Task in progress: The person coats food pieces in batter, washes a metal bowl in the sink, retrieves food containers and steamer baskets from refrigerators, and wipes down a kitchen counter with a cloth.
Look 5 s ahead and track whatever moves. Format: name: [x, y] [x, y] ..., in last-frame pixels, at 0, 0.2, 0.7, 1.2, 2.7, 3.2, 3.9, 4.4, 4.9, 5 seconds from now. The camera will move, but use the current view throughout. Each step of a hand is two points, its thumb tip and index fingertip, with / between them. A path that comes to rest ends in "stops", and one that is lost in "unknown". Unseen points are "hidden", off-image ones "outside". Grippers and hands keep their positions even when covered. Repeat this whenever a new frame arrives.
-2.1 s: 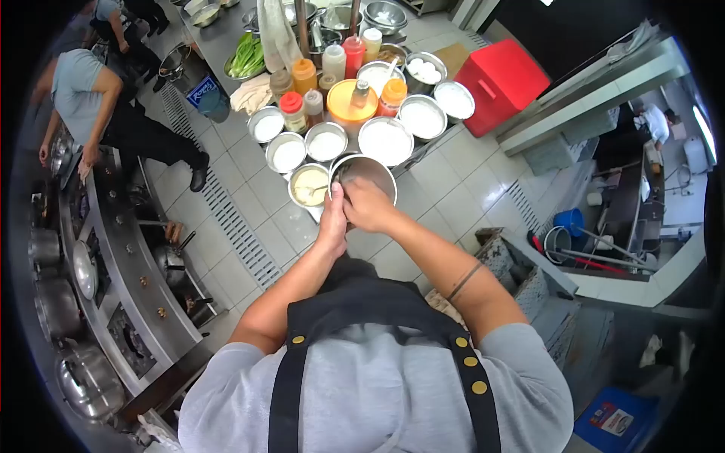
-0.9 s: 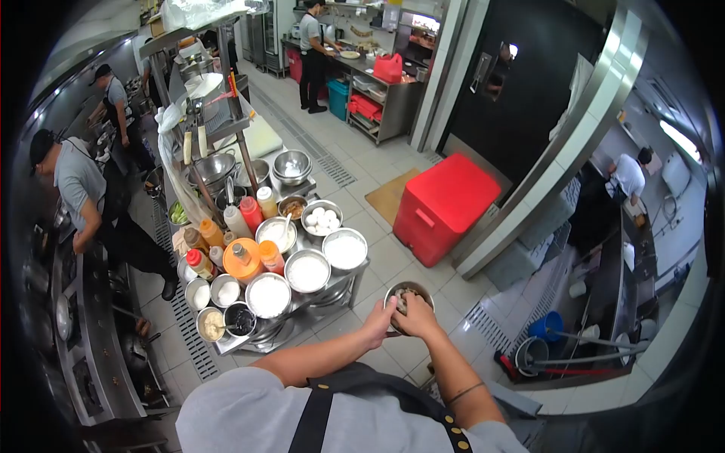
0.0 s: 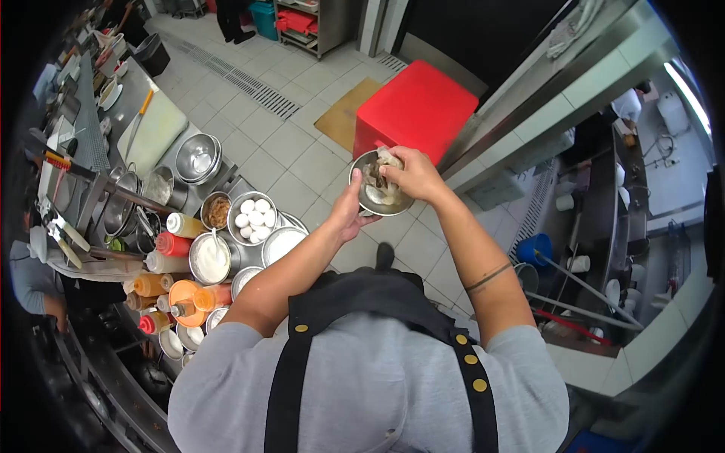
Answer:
steel mixing bowl of shrimp: [382, 182] [382, 155] [340, 119] [286, 95] [297, 211] [356, 333] [315, 396] [269, 400] [264, 407] [262, 411]
left hand: [355, 171]/[374, 181] [355, 142]/[364, 154] [319, 116]/[327, 127] [266, 95]/[273, 104] [304, 234]/[294, 239] [378, 357]/[361, 350] [334, 418]/[326, 410] [278, 422]/[271, 408] [266, 430]/[260, 413] [265, 435]/[260, 418]
right hand: [383, 172]/[386, 158] [367, 165]/[369, 144] [342, 133]/[330, 122] [287, 114]/[274, 106] [304, 221]/[284, 229] [365, 332]/[362, 345] [327, 405]/[315, 416] [273, 406]/[258, 412] [271, 412]/[260, 415] [275, 414]/[261, 416]

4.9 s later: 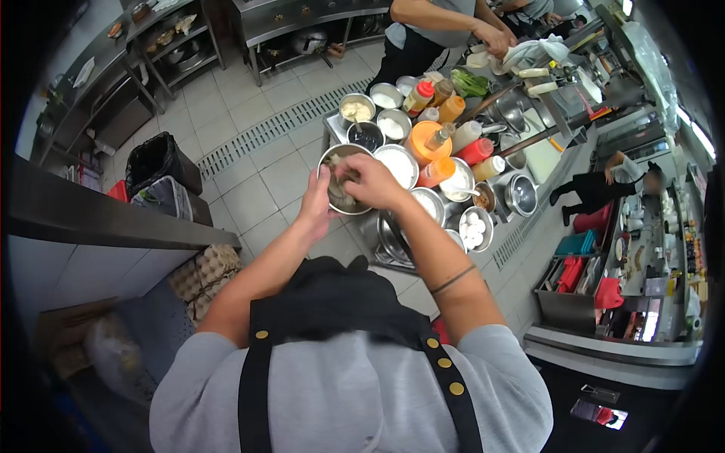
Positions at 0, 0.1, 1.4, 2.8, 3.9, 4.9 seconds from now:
steel mixing bowl of shrimp: [348, 179] [347, 175] [329, 175] [339, 180] [340, 182] [401, 181]
raw shrimp: hidden hidden hidden hidden [341, 171] [450, 161]
left hand: [324, 166]/[332, 166] [320, 162]/[330, 164] [305, 161]/[319, 164] [316, 167]/[323, 168] [311, 166]/[322, 167] [378, 171]/[390, 173]
right hand: [348, 186]/[345, 170] [338, 187]/[337, 169] [327, 177]/[330, 155] [319, 186]/[326, 171] [351, 172]/[355, 168] [476, 154]/[471, 140]

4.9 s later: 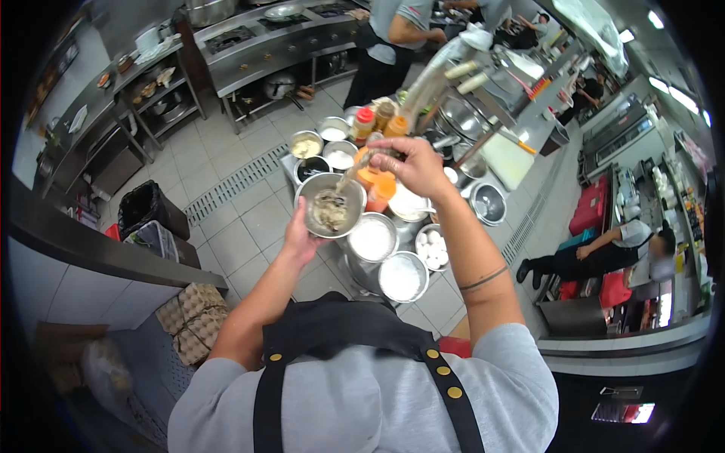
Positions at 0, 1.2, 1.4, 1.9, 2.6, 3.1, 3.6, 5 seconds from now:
steel mixing bowl of shrimp: [330, 205] [333, 247] [336, 245] [332, 247] [325, 257] [309, 250] [307, 244] [432, 230]
raw shrimp: [350, 174] [407, 200] [399, 205] [411, 200] [411, 190] [400, 195] [420, 188] [458, 218]
left hand: [302, 198]/[321, 199] [310, 251]/[324, 246] [314, 250]/[326, 245] [310, 253]/[323, 248] [302, 263]/[315, 257] [285, 251]/[301, 248] [281, 245]/[298, 243] [411, 225]/[417, 224]
right hand: [375, 161]/[371, 149] [409, 185]/[410, 184] [403, 194]/[403, 196] [412, 188]/[412, 187] [417, 180]/[418, 177] [405, 191]/[405, 189] [431, 177]/[434, 177] [478, 189]/[474, 181]

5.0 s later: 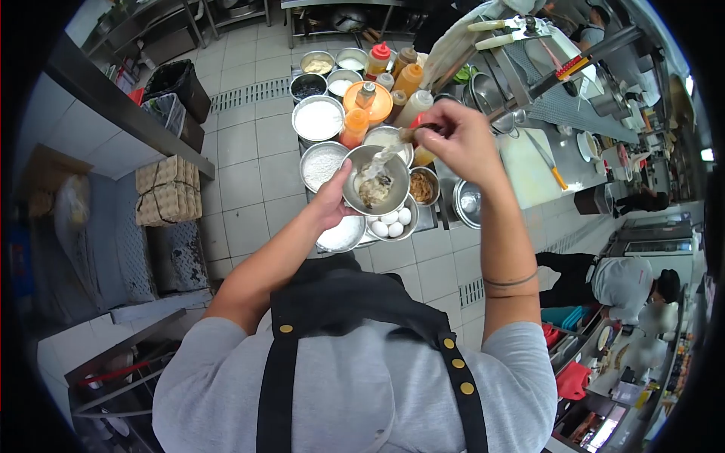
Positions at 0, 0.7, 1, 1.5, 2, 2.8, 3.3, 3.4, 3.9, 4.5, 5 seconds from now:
steel mixing bowl of shrimp: [375, 180] [346, 178] [333, 177] [330, 170] [309, 160] [261, 153] [275, 149] [276, 149] [261, 147] [257, 148] [253, 147]
raw shrimp: [382, 160] [329, 181] [317, 180] [314, 174] [293, 161] [248, 152] [263, 148] [264, 148] [251, 147] [247, 148] [243, 147]
raw shrimp: hidden hidden hidden hidden [348, 129] [376, 155] [388, 144] [383, 148] [383, 154] [383, 144] [383, 134]
left hand: [348, 159]/[365, 168] [316, 162]/[338, 168] [306, 161]/[328, 169] [305, 153]/[323, 162] [287, 143]/[308, 153] [236, 140]/[257, 150] [250, 136]/[272, 146] [250, 135]/[272, 146] [237, 136]/[259, 146] [233, 137]/[254, 146] [228, 137]/[250, 144]
right hand: [423, 135]/[426, 127] [350, 185]/[346, 173] [336, 185]/[333, 175] [327, 177]/[327, 166] [375, 124]/[377, 121] [384, 156]/[383, 156] [401, 135]/[401, 134] [396, 142]/[396, 142] [396, 147]/[398, 150] [375, 142]/[375, 143] [394, 128]/[396, 126]

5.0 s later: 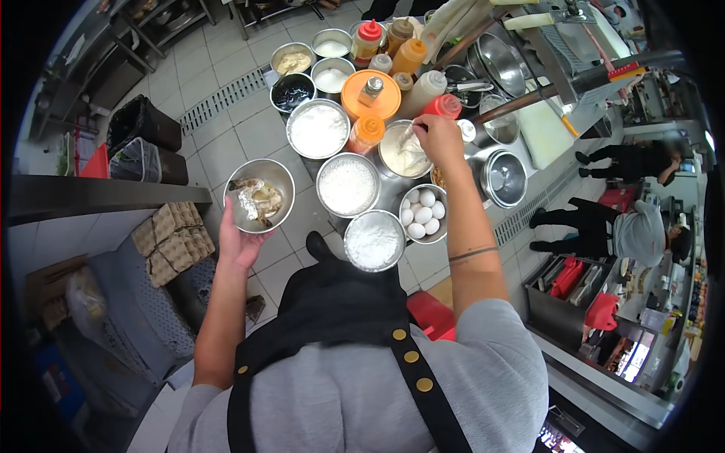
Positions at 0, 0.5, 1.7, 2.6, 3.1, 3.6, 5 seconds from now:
steel mixing bowl of shrimp: [259, 196] [266, 197] [325, 192] [366, 189] [350, 187] [351, 177] [271, 184]
raw shrimp: [247, 200] [255, 201] [305, 192] hidden hidden hidden hidden
raw shrimp: [404, 138] [405, 160] [393, 160] [363, 187] [344, 183] [331, 181] hidden
raw shrimp: hidden hidden hidden hidden hidden [350, 183] [411, 163]
left hand: [226, 198]/[254, 192] [233, 198]/[259, 193] [291, 182]/[318, 183] [327, 172]/[356, 178] [314, 170]/[348, 176] [313, 161]/[348, 166] [238, 184]/[268, 180]
right hand: [416, 129]/[416, 125] [412, 165]/[408, 162] [398, 165]/[398, 161] [389, 165]/[389, 154] [350, 211]/[343, 212] [372, 167]/[373, 161] [414, 161]/[415, 151]

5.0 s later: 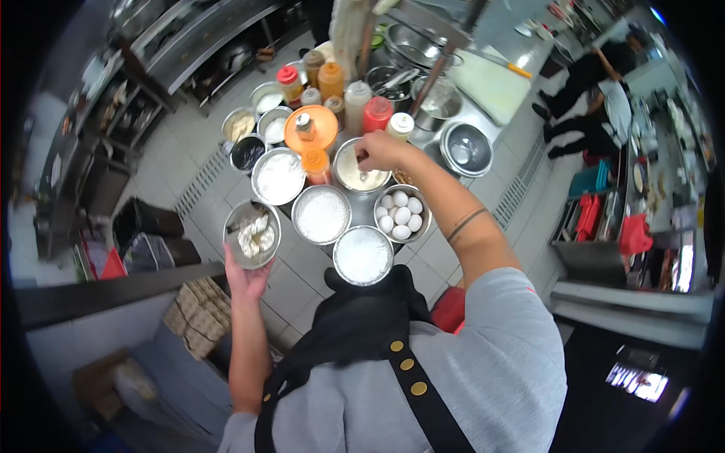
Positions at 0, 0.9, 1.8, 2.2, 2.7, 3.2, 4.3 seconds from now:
steel mixing bowl of shrimp: [252, 234] [238, 237] [233, 269] [230, 272] [277, 253] [372, 233] [383, 254]
raw shrimp: [362, 172] hidden [354, 162] [359, 169] [358, 171] [382, 158] [369, 173]
left hand: [224, 243]/[249, 232] [210, 247]/[231, 233] [208, 284]/[231, 267] [206, 286]/[227, 270] [242, 264]/[268, 249] [341, 246]/[360, 227] [363, 278]/[371, 257]
right hand: [363, 169]/[362, 160] [362, 168]/[361, 167] [356, 148]/[357, 146] [364, 162]/[364, 161] [360, 164]/[357, 164] [376, 133]/[374, 131] [379, 167]/[376, 167]

